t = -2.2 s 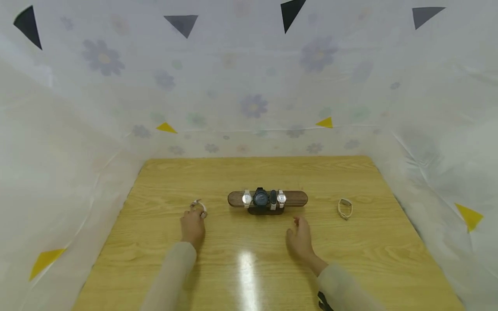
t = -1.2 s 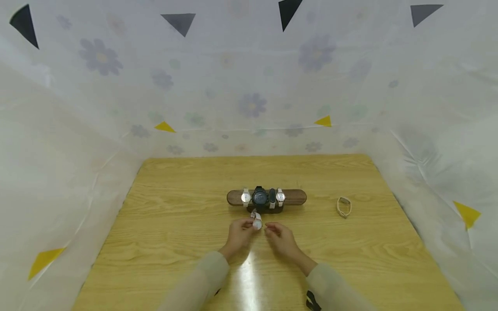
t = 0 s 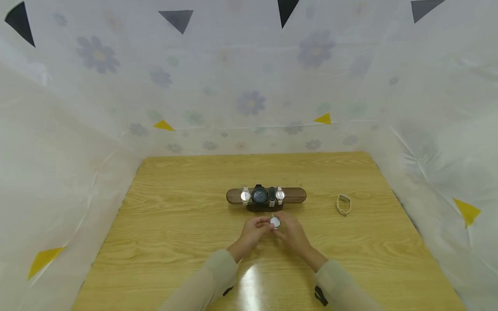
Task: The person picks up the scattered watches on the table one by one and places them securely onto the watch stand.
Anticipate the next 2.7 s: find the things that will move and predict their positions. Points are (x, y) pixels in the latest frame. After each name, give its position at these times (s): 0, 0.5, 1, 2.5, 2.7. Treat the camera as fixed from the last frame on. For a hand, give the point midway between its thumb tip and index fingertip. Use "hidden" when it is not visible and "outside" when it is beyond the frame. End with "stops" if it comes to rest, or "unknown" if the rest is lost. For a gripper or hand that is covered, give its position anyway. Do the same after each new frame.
silver watch with pale bluish dial: (275, 222) (299, 216) (309, 201) (302, 195) (302, 195)
left hand: (275, 222) (240, 213) (236, 197) (241, 196) (241, 196)
right hand: (276, 223) (298, 218) (308, 204) (302, 196) (303, 197)

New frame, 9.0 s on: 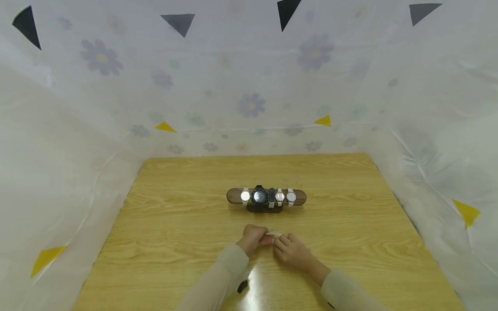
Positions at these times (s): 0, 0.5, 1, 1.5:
cream-colored watch: (272, 235) (269, 221) (255, 215) (238, 213)
left hand: (271, 231) (268, 217) (256, 211) (237, 208)
right hand: (279, 244) (278, 237) (300, 204) (297, 200)

